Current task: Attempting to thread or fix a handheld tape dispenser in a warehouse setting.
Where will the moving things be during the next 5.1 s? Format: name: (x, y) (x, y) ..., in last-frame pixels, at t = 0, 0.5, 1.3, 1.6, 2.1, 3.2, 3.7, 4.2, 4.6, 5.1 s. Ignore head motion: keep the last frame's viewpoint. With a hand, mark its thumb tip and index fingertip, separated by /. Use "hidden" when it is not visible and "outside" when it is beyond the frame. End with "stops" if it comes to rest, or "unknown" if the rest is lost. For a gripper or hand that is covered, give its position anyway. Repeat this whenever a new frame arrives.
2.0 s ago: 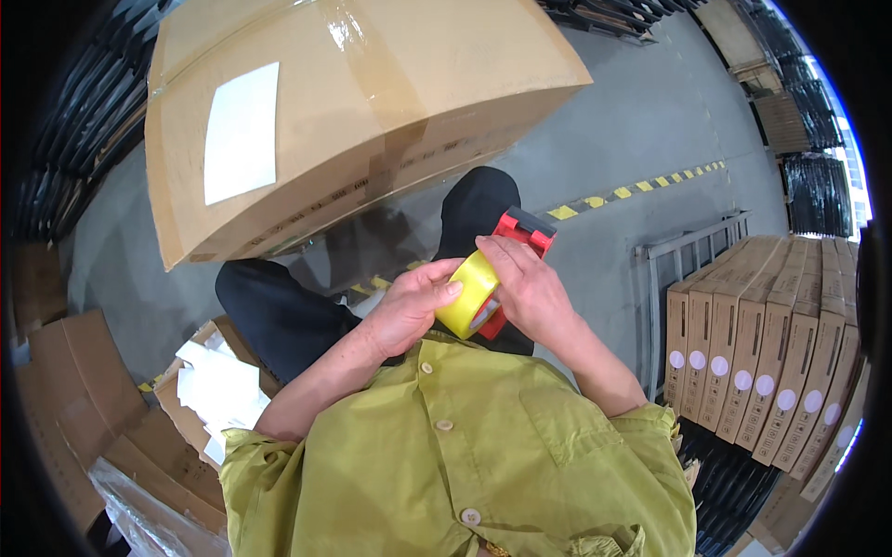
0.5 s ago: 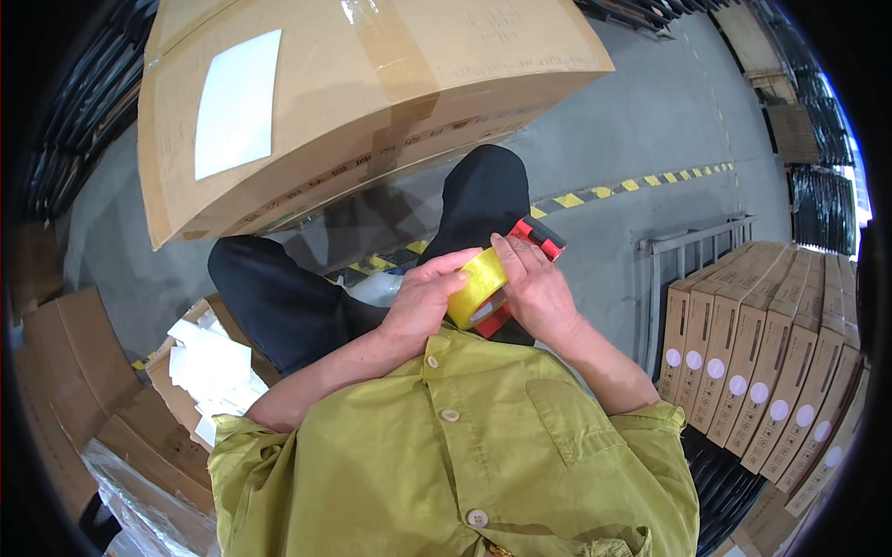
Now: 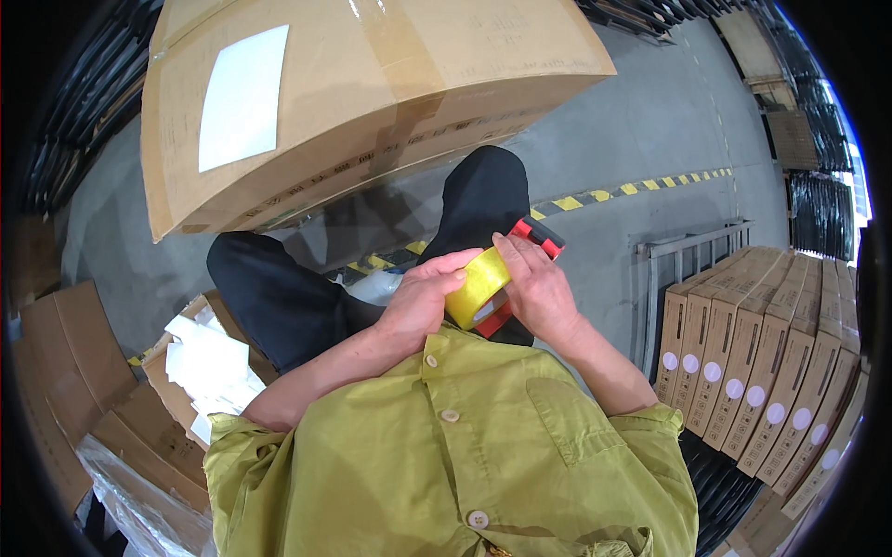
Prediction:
red tape dispenser with yellow tape roll: (492, 278) (495, 277) (502, 275) (497, 275) (493, 270) (495, 255) (497, 275) stops
left hand: (462, 275)/(484, 254) (473, 274)/(491, 253) (487, 272)/(500, 254) (483, 259)/(493, 249) (467, 240)/(477, 241) (479, 279)/(467, 229) (467, 262)/(471, 250) (458, 266)/(476, 249) (469, 260)/(475, 253) (441, 257)/(450, 249)
right hand: (515, 277)/(499, 235) (516, 276)/(506, 236) (521, 271)/(506, 231) (514, 268)/(500, 229) (514, 258)/(512, 213) (497, 291)/(508, 227) (506, 294)/(506, 239) (511, 293)/(505, 241) (508, 296)/(503, 242) (518, 275)/(504, 237)

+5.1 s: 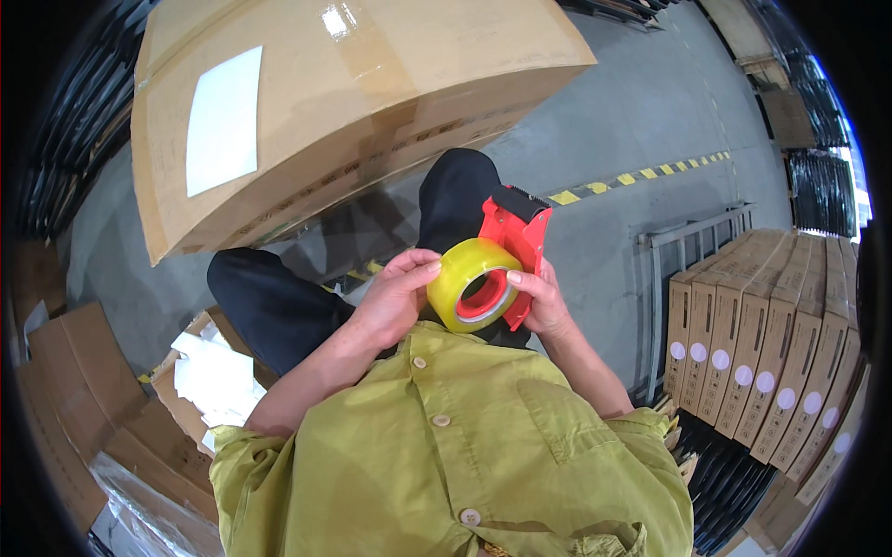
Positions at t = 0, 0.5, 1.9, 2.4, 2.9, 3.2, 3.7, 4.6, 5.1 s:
red tape dispenser with yellow tape roll: (491, 270) (489, 251) (473, 261) (469, 273) (466, 275) (471, 276) (476, 277) (474, 280) (467, 285)
left hand: (432, 263)/(441, 254) (456, 275)/(436, 227) (476, 291)/(468, 240) (453, 269)/(465, 241) (448, 264)/(463, 248) (449, 265)/(463, 248) (449, 267)/(465, 252) (441, 270)/(457, 256) (451, 271)/(460, 263)
right hand: (509, 276)/(495, 238) (509, 241)/(496, 226) (480, 273)/(466, 222) (486, 274)/(476, 236) (484, 279)/(469, 234) (485, 293)/(483, 234) (497, 290)/(495, 235) (558, 239)/(557, 219) (475, 305)/(465, 250)

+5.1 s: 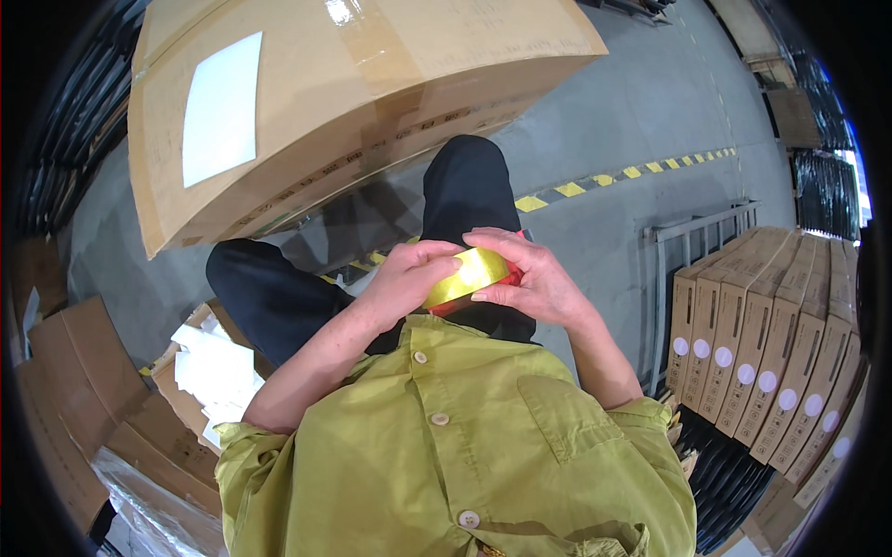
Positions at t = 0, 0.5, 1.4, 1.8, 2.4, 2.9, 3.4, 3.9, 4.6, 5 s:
left hand: (455, 263)/(464, 254) (463, 254)/(470, 244) (458, 246)/(468, 239) (454, 250)/(468, 241) (456, 252)/(463, 244) (464, 258)/(468, 238) (457, 263)/(458, 236) (455, 252)/(450, 234) (458, 252)/(467, 245) (461, 253)/(468, 246)
right hand: (479, 298)/(469, 241) (477, 292)/(468, 234) (472, 288)/(465, 224) (473, 289)/(466, 222) (472, 294)/(465, 223) (478, 289)/(463, 217) (475, 288)/(459, 215) (470, 289)/(452, 218) (483, 289)/(478, 232) (486, 286)/(480, 232)

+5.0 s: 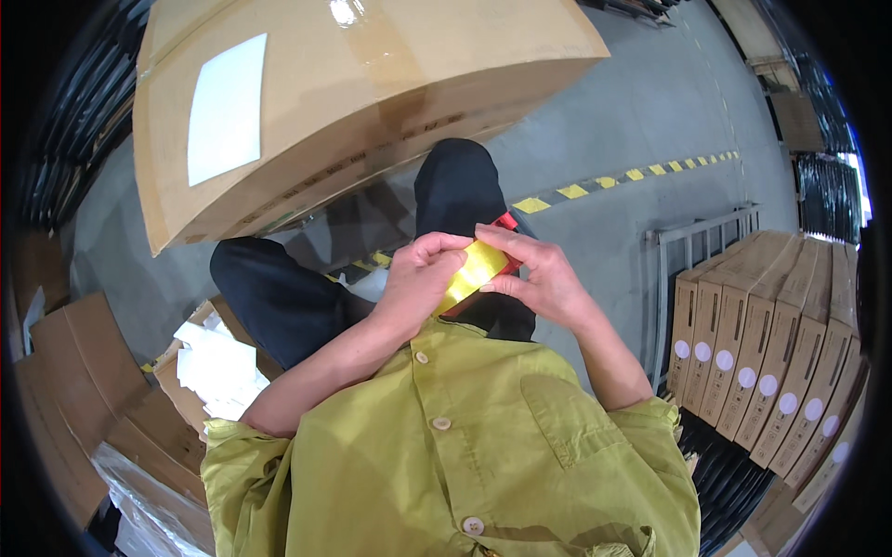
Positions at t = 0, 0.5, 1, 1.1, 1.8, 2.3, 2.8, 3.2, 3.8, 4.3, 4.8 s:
red tape dispenser with yellow tape roll: (477, 267) (477, 265) (453, 228) (459, 235) (460, 245) (468, 239) (457, 243) (457, 244) (459, 245) (462, 253) (465, 267)
left hand: (463, 253)/(469, 246) (466, 253)/(465, 244) (484, 279)/(467, 226) (491, 287)/(472, 231) (494, 298)/(471, 240) (479, 273)/(455, 227) (482, 278)/(479, 265) (481, 279)/(477, 266) (487, 287)/(479, 272) (445, 244)/(460, 246) (451, 271)/(465, 243)
right hand: (487, 286)/(482, 233) (487, 284)/(481, 228) (503, 254)/(493, 228) (507, 257)/(498, 233) (505, 268)/(501, 259) (488, 269)/(476, 249) (494, 263)/(478, 249) (496, 261)/(479, 248) (500, 258)/(473, 264) (498, 276)/(510, 207) (490, 260)/(487, 223)

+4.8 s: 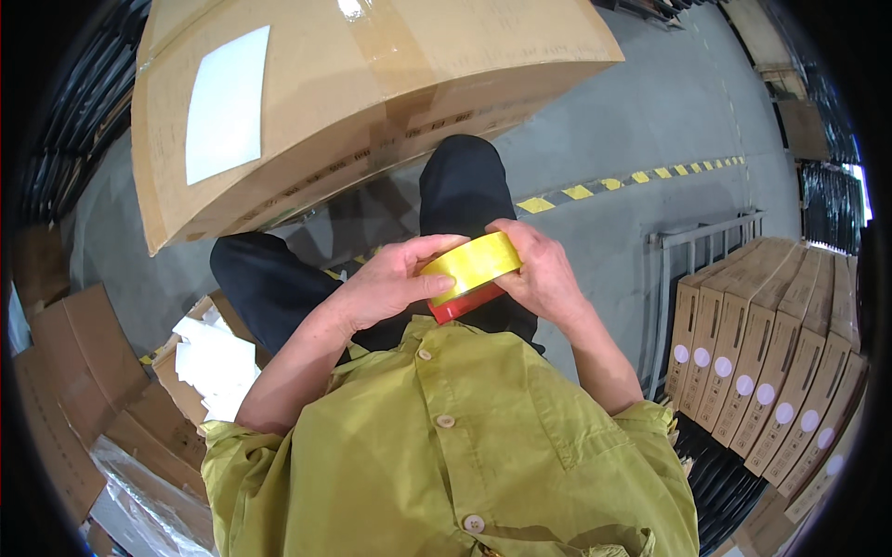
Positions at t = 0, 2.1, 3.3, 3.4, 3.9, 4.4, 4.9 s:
red tape dispenser with yellow tape roll: (471, 272) (453, 282) (456, 285) stops
left hand: (457, 276)/(472, 248) (441, 260)/(456, 256) (447, 267)/(452, 260) (447, 272)/(457, 262) stops
right hand: (497, 265)/(494, 227) (477, 298)/(469, 254) (482, 298)/(472, 256) (481, 302)/(471, 257) stops

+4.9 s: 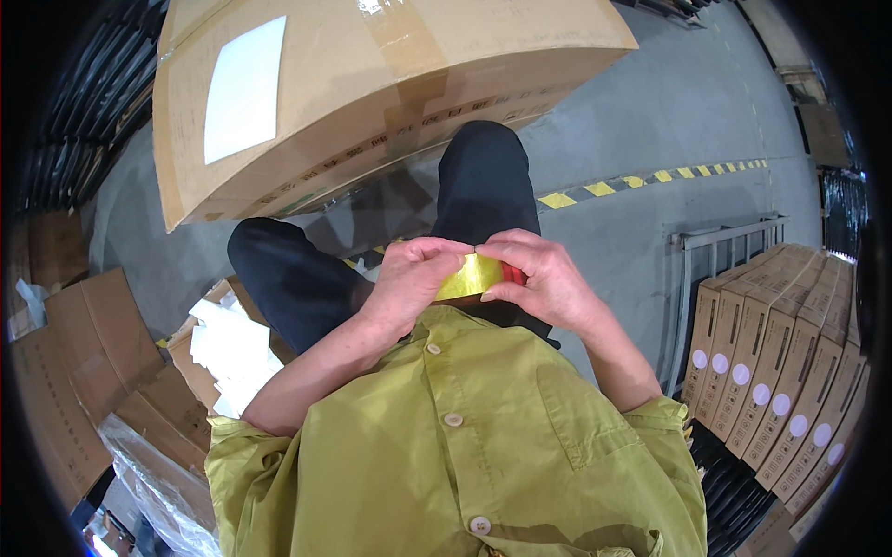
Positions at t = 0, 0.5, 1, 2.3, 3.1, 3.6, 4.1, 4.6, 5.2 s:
red tape dispenser with yellow tape roll: (472, 276) (483, 260) (487, 247) (494, 241) (499, 243) (492, 249) stops
left hand: (461, 258)/(474, 251) (466, 247)/(477, 238) (478, 243)/(473, 220) (532, 286)/(511, 226) (537, 294)/(520, 237) (474, 265)/(480, 234) (462, 250)/(473, 229) (468, 257)/(475, 229) (461, 253)/(472, 231)
right hand: (490, 295)/(484, 250) (511, 280)/(490, 233) (513, 254)/(508, 212) (543, 253)/(542, 246) (544, 260)/(548, 248) (489, 291)/(481, 271) (466, 290)/(471, 265) stops

